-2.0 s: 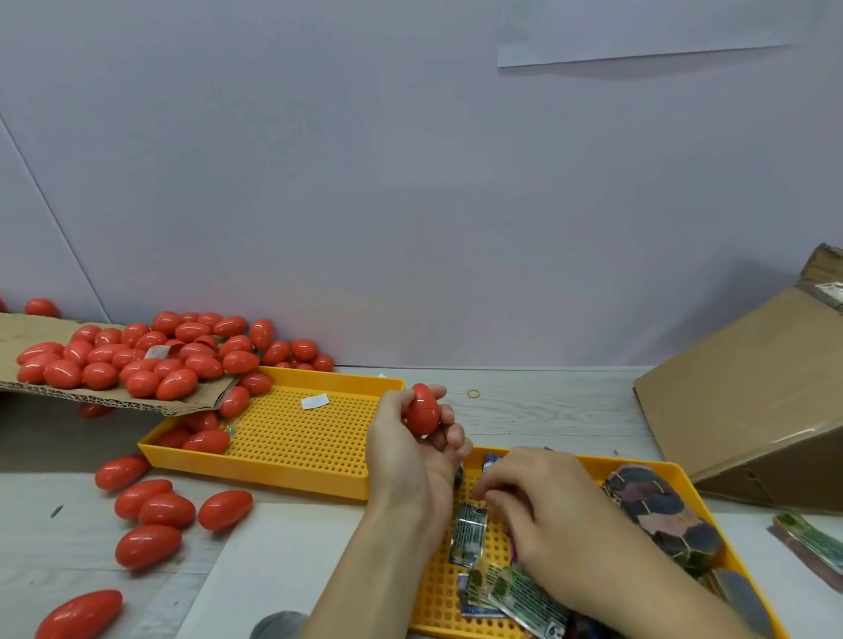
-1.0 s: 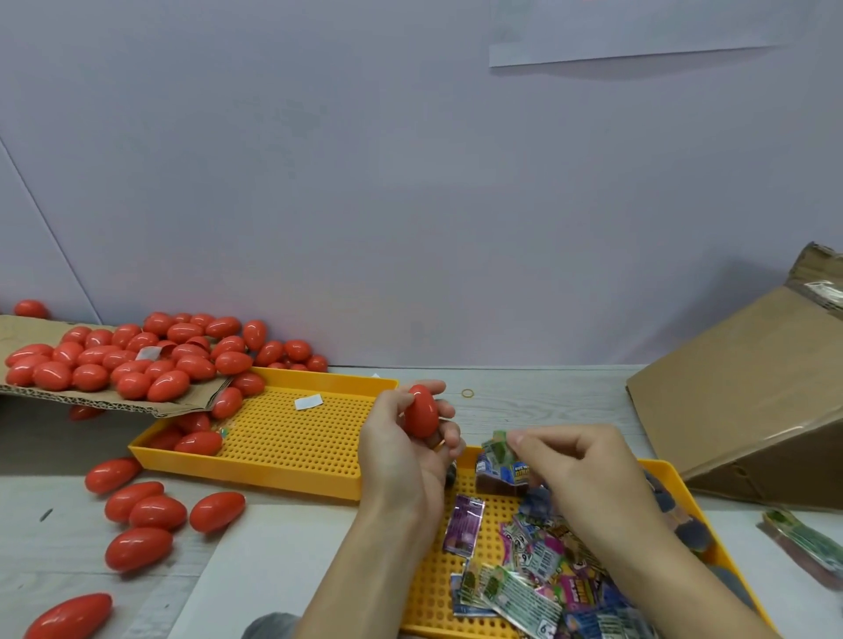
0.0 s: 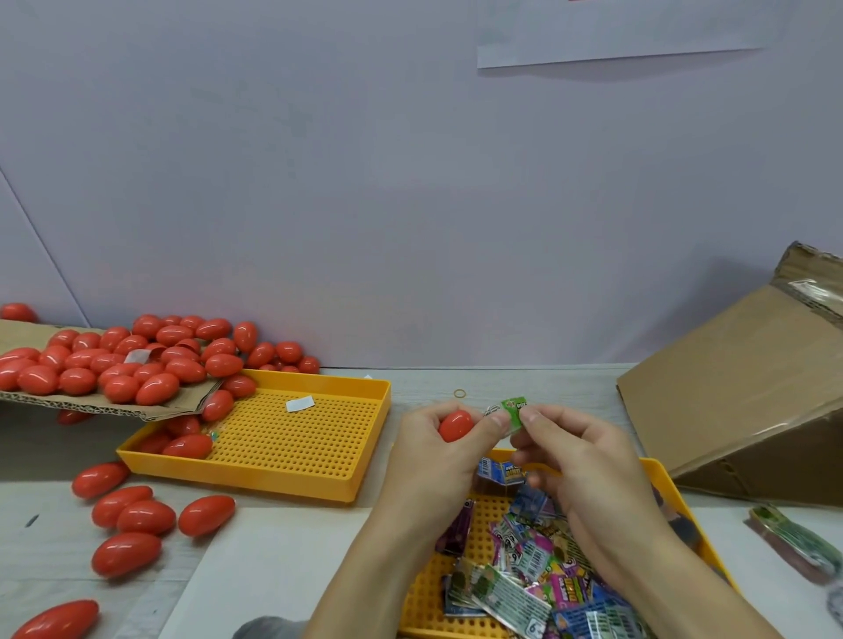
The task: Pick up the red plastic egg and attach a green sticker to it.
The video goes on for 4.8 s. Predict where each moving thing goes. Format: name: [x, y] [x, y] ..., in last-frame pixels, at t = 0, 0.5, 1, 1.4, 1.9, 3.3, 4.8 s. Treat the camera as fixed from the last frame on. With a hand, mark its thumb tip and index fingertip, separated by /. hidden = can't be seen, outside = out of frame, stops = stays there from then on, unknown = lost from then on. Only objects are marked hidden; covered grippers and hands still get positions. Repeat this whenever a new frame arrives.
red plastic egg: [457, 426] [466, 433] [472, 437] [461, 432] [462, 434] [448, 423] [453, 429]
green sticker sleeve: [511, 412] [512, 431] [518, 430] [525, 428] [531, 423] [501, 431] [507, 431]
left hand: [512, 409]/[495, 448] [523, 419]/[507, 458] [547, 443]/[513, 453] [520, 426]/[507, 439] [518, 422]/[512, 416] [501, 425]/[496, 429] [499, 416]/[509, 415]
right hand: [519, 413]/[505, 416] [504, 448]/[487, 391] [522, 432]/[511, 394] [515, 420]/[511, 385] [513, 423]/[514, 387] [502, 433]/[498, 381] [520, 416]/[520, 375]

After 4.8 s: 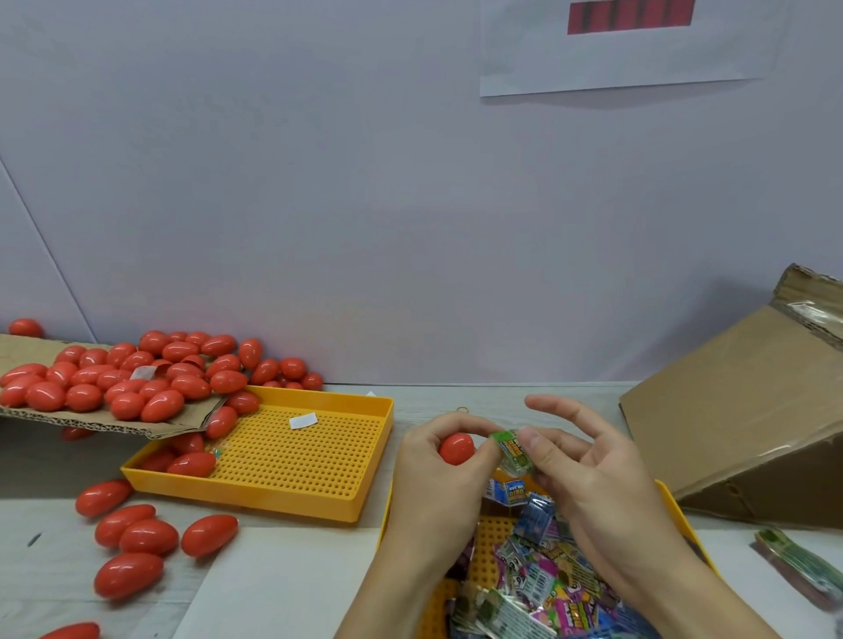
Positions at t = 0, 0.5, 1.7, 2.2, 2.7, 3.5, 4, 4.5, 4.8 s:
red plastic egg: [457, 449] [458, 433] [494, 438] [500, 441] [500, 445] [509, 445] [507, 447] [488, 429] [494, 434]
green sticker sleeve: [511, 452] [540, 434] [515, 432] [521, 432] [523, 438] [529, 440] [524, 442] [506, 420] [513, 424]
left hand: [503, 436]/[512, 436] [480, 437]/[465, 416] [518, 444]/[503, 417] [522, 441]/[513, 417] [523, 456]/[502, 410] [533, 463]/[506, 414] [532, 464]/[500, 412] [515, 440]/[501, 409] [520, 444]/[505, 414]
right hand: [524, 437]/[523, 396] [546, 427]/[554, 397] [526, 429]/[537, 401] [528, 427]/[542, 401] [527, 430]/[540, 405] [531, 424]/[546, 399] [526, 428]/[541, 400] [519, 442]/[521, 405] [487, 468]/[504, 395]

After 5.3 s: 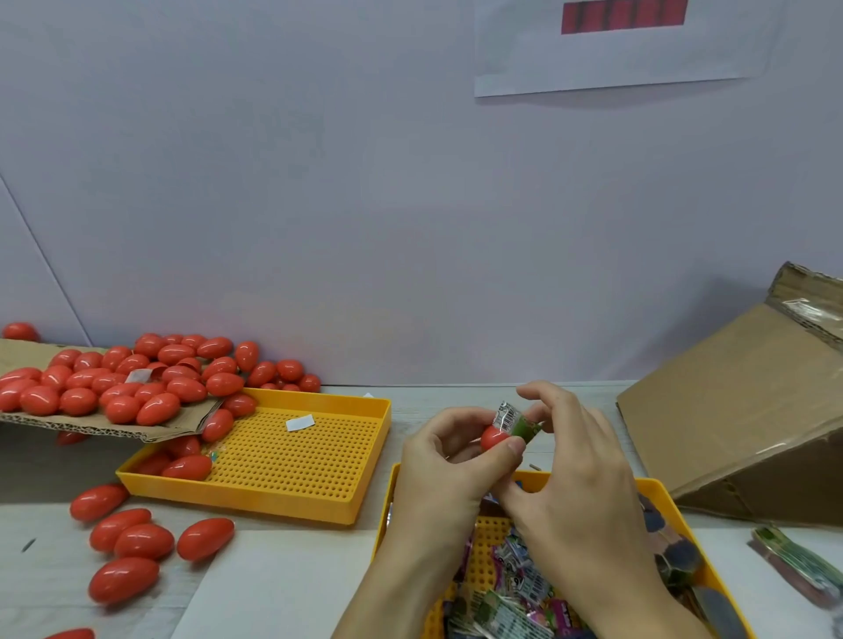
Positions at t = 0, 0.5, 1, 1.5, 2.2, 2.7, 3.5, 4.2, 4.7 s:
green sticker sleeve: [514, 423] [505, 436] [497, 436] [507, 439] [504, 433] [505, 437] [499, 435] [511, 440] [505, 438]
left hand: [526, 440]/[510, 420] [495, 426]/[505, 429] [516, 430]/[529, 455] [515, 416]/[537, 457] [480, 410]/[535, 443] [490, 413]/[528, 437] [513, 421]/[529, 445] [513, 414]/[526, 427] [494, 427]/[534, 436]
right hand: [481, 469]/[510, 393] [477, 477]/[499, 400] [479, 488]/[490, 410] [483, 476]/[498, 406] [486, 472]/[504, 417] [480, 477]/[500, 412] [503, 463]/[495, 405] [506, 461]/[505, 400] [487, 464]/[498, 401]

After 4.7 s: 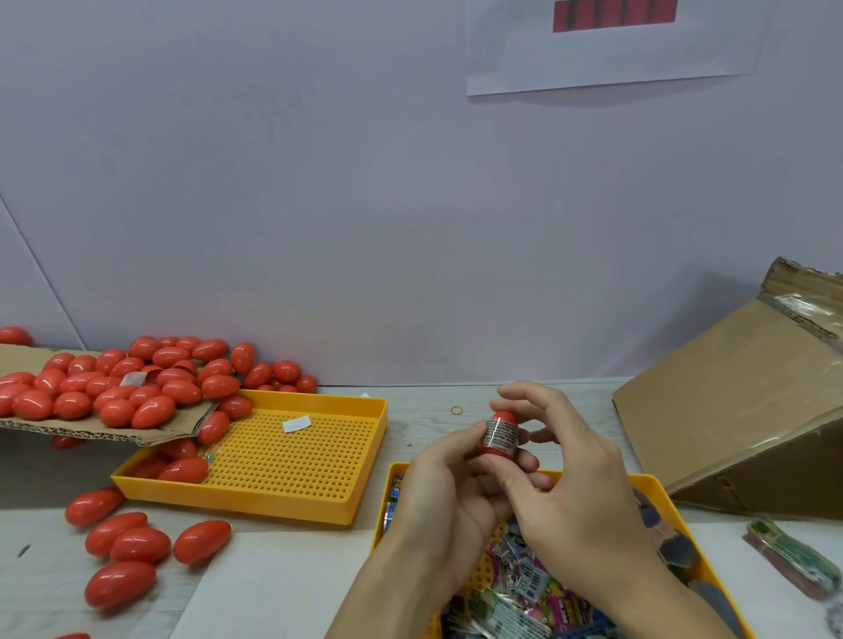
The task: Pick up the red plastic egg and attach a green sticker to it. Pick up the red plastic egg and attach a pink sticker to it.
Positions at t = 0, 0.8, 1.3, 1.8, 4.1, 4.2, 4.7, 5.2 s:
left hand: [490, 425]/[530, 434] [522, 433]/[494, 421] [483, 411]/[484, 414] [502, 420]/[495, 436] [246, 348]/[235, 338] [254, 337]/[244, 339] [417, 387]/[423, 420] [449, 423]/[439, 418]
right hand: [483, 462]/[493, 399] [494, 455]/[502, 390] [487, 454]/[501, 394] [477, 458]/[480, 432] [472, 463]/[468, 488] [474, 467]/[464, 488] [496, 475]/[482, 499] [477, 498]/[464, 516]

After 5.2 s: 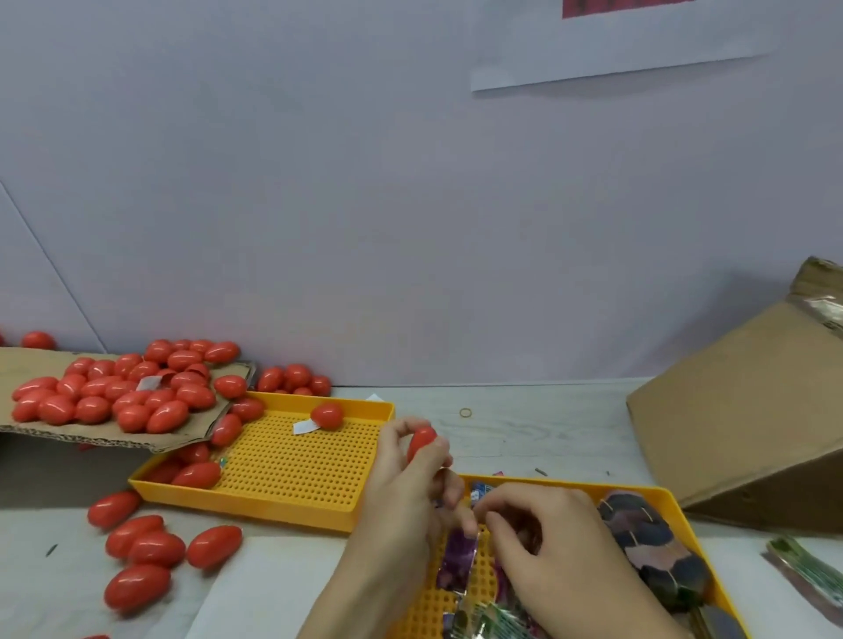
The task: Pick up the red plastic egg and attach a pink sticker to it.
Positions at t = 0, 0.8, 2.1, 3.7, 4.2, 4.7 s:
red plastic egg: [423, 445] [485, 466] [492, 461] [439, 452] [390, 458] [400, 458]
left hand: [451, 436]/[441, 431] [509, 499]/[507, 415] [512, 492]/[509, 418] [454, 439]/[456, 431] [393, 436]/[410, 427] [398, 435]/[418, 429]
right hand: [479, 511]/[466, 531] [479, 497]/[476, 437] [509, 476]/[493, 431] [493, 474]/[481, 448] [414, 578]/[432, 527] [445, 580]/[429, 545]

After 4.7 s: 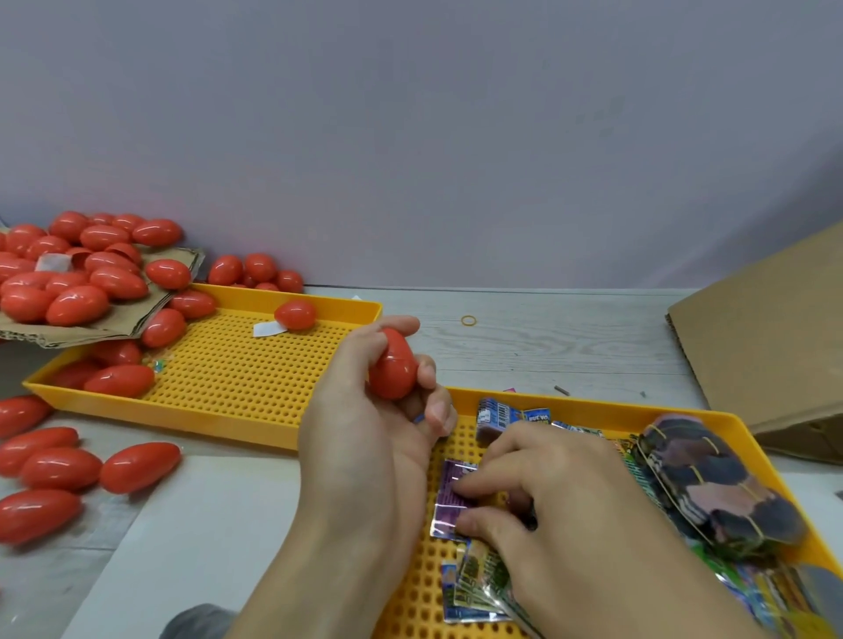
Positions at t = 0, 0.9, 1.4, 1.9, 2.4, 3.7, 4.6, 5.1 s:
red plastic egg: [391, 364] [451, 393] [463, 404] [485, 421] [435, 394] [468, 413] [464, 417] [493, 374]
pink sticker sleeve: [456, 501] [542, 361] [547, 372] [565, 387] [516, 382] [551, 361] [559, 348] [560, 350]
left hand: [389, 333]/[418, 326] [564, 369]/[539, 367] [555, 361]/[551, 400] [582, 416]/[571, 419] [514, 366]/[518, 362] [579, 386]/[555, 398] [495, 346]/[515, 353] [507, 360]/[509, 349]
right hand: [452, 527]/[428, 477] [560, 365]/[532, 345] [571, 384]/[537, 350] [555, 378]/[563, 390] [493, 401]/[493, 382] [571, 408]/[538, 391] [575, 368]/[546, 348] [580, 362]/[560, 337]

